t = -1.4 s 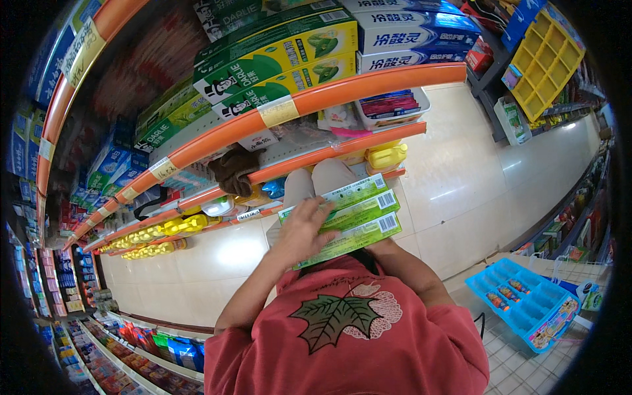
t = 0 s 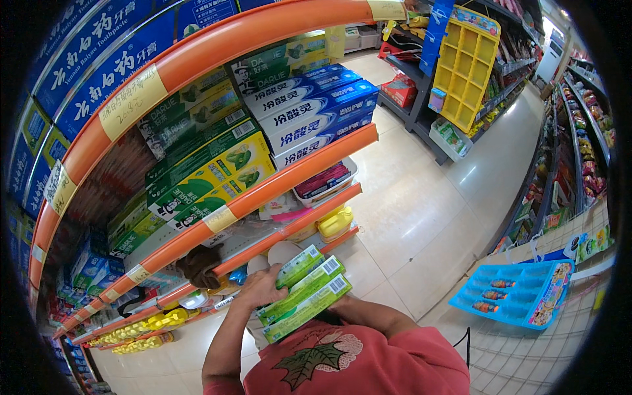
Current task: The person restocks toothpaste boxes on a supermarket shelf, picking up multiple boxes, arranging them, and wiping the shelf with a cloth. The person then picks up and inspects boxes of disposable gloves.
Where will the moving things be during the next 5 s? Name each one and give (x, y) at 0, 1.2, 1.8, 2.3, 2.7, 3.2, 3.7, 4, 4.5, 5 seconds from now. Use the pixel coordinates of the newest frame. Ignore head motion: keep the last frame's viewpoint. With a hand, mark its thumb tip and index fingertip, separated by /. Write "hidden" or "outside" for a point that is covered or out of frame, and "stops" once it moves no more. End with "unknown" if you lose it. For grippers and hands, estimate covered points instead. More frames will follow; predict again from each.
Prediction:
light green toothpaste box: (289, 274) (199, 292) (127, 245) (142, 243) stops
left hand: (285, 290)/(279, 270) (205, 311)/(193, 287) (137, 253)/(119, 232) (151, 248)/(140, 225) (156, 233)/(141, 209) (165, 180)/(156, 170) (168, 185)/(161, 172) (170, 184)/(162, 172) (202, 259)/(198, 257) (313, 323)/(307, 284)

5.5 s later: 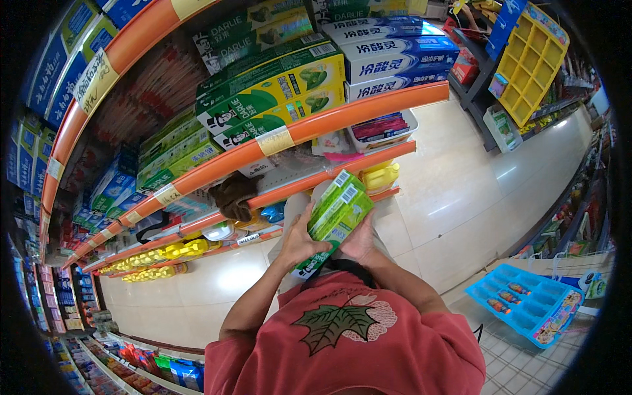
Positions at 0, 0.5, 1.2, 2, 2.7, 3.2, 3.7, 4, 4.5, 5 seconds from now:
light green toothpaste box: (324, 209) (333, 207) (329, 202) (115, 194) (136, 134) (147, 131) (150, 133) (99, 152) stops
light green toothpaste box: (336, 231) (340, 228) (334, 234) (341, 229) (346, 225) (348, 224) (345, 225) (351, 218) (327, 208) (223, 206)
left hand: (329, 246)/(313, 201) (339, 237)/(313, 206) (329, 218)/(315, 192) (168, 193)/(145, 177) (165, 123)/(158, 99) (173, 122)/(177, 96) (169, 122)/(181, 95) (188, 138)/(185, 118) (326, 231)/(312, 195) (236, 226)/(213, 199)
right hand: (369, 207)/(338, 201) (351, 221)/(340, 211) (352, 222)/(340, 213) (363, 215)/(343, 209) (366, 209)/(348, 207) (365, 210)/(349, 206) (365, 211)/(347, 208) (374, 202)/(361, 195) (347, 198)/(331, 187) (310, 215)/(318, 190)

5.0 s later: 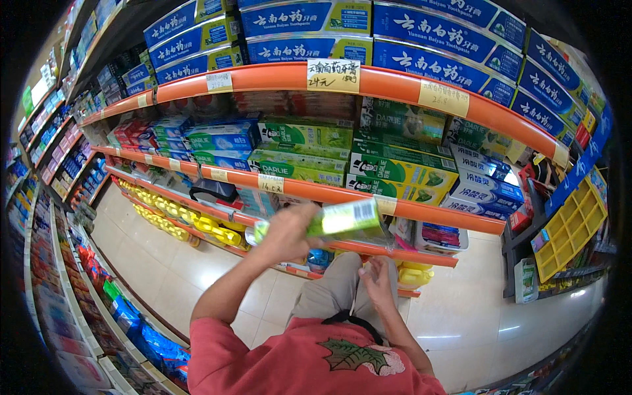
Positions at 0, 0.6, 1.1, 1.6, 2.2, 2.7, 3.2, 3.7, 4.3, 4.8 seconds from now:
light green toothpaste box: (318, 223) (296, 143) (300, 145) (302, 146) (300, 149) stops
brown cloth: (302, 222) (302, 222) (302, 222) (302, 222) (302, 222) (302, 222) (305, 223) (289, 236) (350, 228) (392, 271)
left hand: (318, 244)/(316, 214) (293, 152)/(300, 126) (298, 155)/(321, 122) (301, 160)/(321, 122) (292, 162)/(314, 124) (309, 243)/(306, 222) (306, 229)/(296, 216) (284, 241)/(273, 233) (333, 243)/(336, 231) (382, 276)/(397, 253)
right hand: (360, 271)/(374, 256) (363, 298)/(379, 275) (363, 300)/(378, 279) (363, 299)/(378, 278) (363, 300)/(378, 279) (361, 299)/(376, 279) (364, 298)/(378, 279) (364, 299)/(378, 279) (366, 290)/(386, 275) (367, 285)/(397, 256)

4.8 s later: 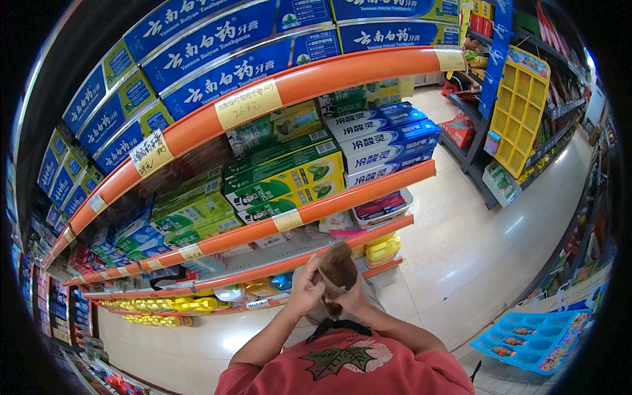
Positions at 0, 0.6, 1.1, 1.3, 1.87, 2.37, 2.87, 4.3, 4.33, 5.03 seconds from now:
brown cloth: (337, 274) (332, 216) (408, 191) (382, 197) (347, 244) (393, 187) (389, 199) (334, 219) (342, 217) (363, 205)
left hand: (329, 282)/(331, 255) (330, 284)/(335, 281) (325, 286)/(331, 284) (331, 289)/(336, 286) (322, 303)/(326, 301) (318, 300)/(324, 298) (324, 302)/(329, 301) (264, 235)/(258, 219) (265, 225)/(259, 204) (280, 193)/(288, 140)
right hand: (320, 297)/(338, 255) (332, 231)/(338, 207) (407, 191)/(424, 184) (384, 198)/(401, 189) (357, 241)/(364, 226) (404, 180)/(413, 175) (401, 192)/(407, 182) (350, 212)/(359, 197) (357, 211)/(365, 196) (367, 204)/(384, 191)

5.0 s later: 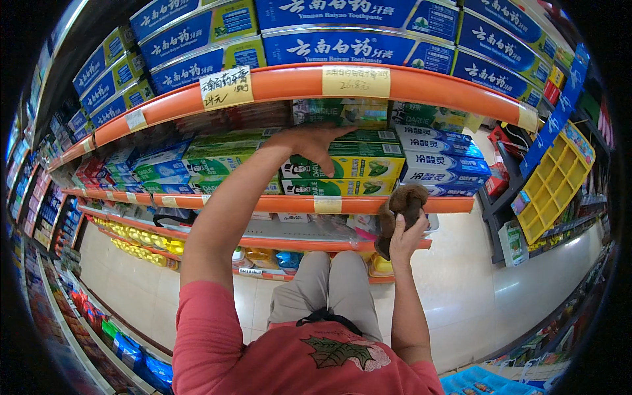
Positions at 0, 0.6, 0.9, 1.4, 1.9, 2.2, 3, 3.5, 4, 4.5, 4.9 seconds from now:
brown cloth: (401, 214) (398, 214) (427, 230) (503, 201) (496, 171) (493, 169) (502, 219) (423, 214) (424, 219) (374, 211) (365, 252)
left hand: (327, 175)/(349, 127) (319, 173)/(351, 125) (332, 182)/(347, 126) (414, 178)/(421, 127) (415, 181)/(424, 134) (413, 179)/(427, 134) (423, 197)/(431, 147) (361, 297)/(372, 280) (349, 298)/(358, 283) (348, 300)/(354, 290) (336, 276)/(330, 247)
right hand: (400, 214)/(418, 208) (397, 214)/(415, 209) (436, 226)/(444, 212) (515, 194)/(507, 175) (505, 166)/(495, 147) (503, 169)/(493, 149) (510, 210)/(510, 198) (423, 211)/(439, 213) (424, 218)/(440, 217) (374, 212)/(395, 204) (362, 254)/(383, 242)

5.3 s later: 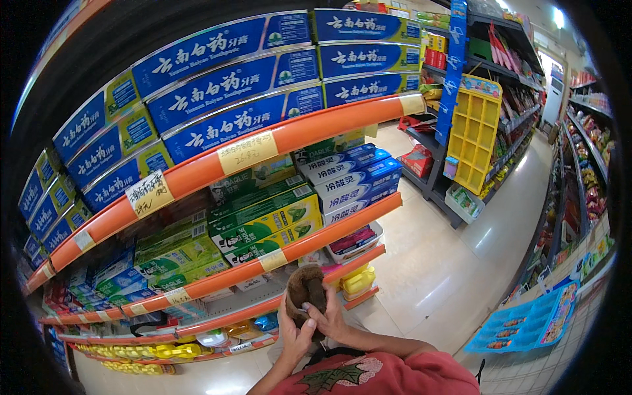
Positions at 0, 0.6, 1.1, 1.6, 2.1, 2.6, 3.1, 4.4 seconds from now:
brown cloth: (306, 294) (309, 299) (308, 302) (309, 302) (280, 254) (231, 208) (240, 206) (235, 204)
left hand: (312, 319)/(289, 290) (318, 323)/(292, 295) (319, 327)/(292, 299) (328, 326)/(293, 295) (296, 274)/(260, 240) (230, 205)/(216, 194) (240, 191)/(222, 178) (348, 201)/(340, 156)
right hand: (305, 306)/(317, 285) (307, 309)/(321, 287) (309, 312)/(322, 289) (325, 308)/(322, 285) (324, 290)/(327, 251) (344, 256)/(351, 239) (339, 245)/(344, 230) unknown

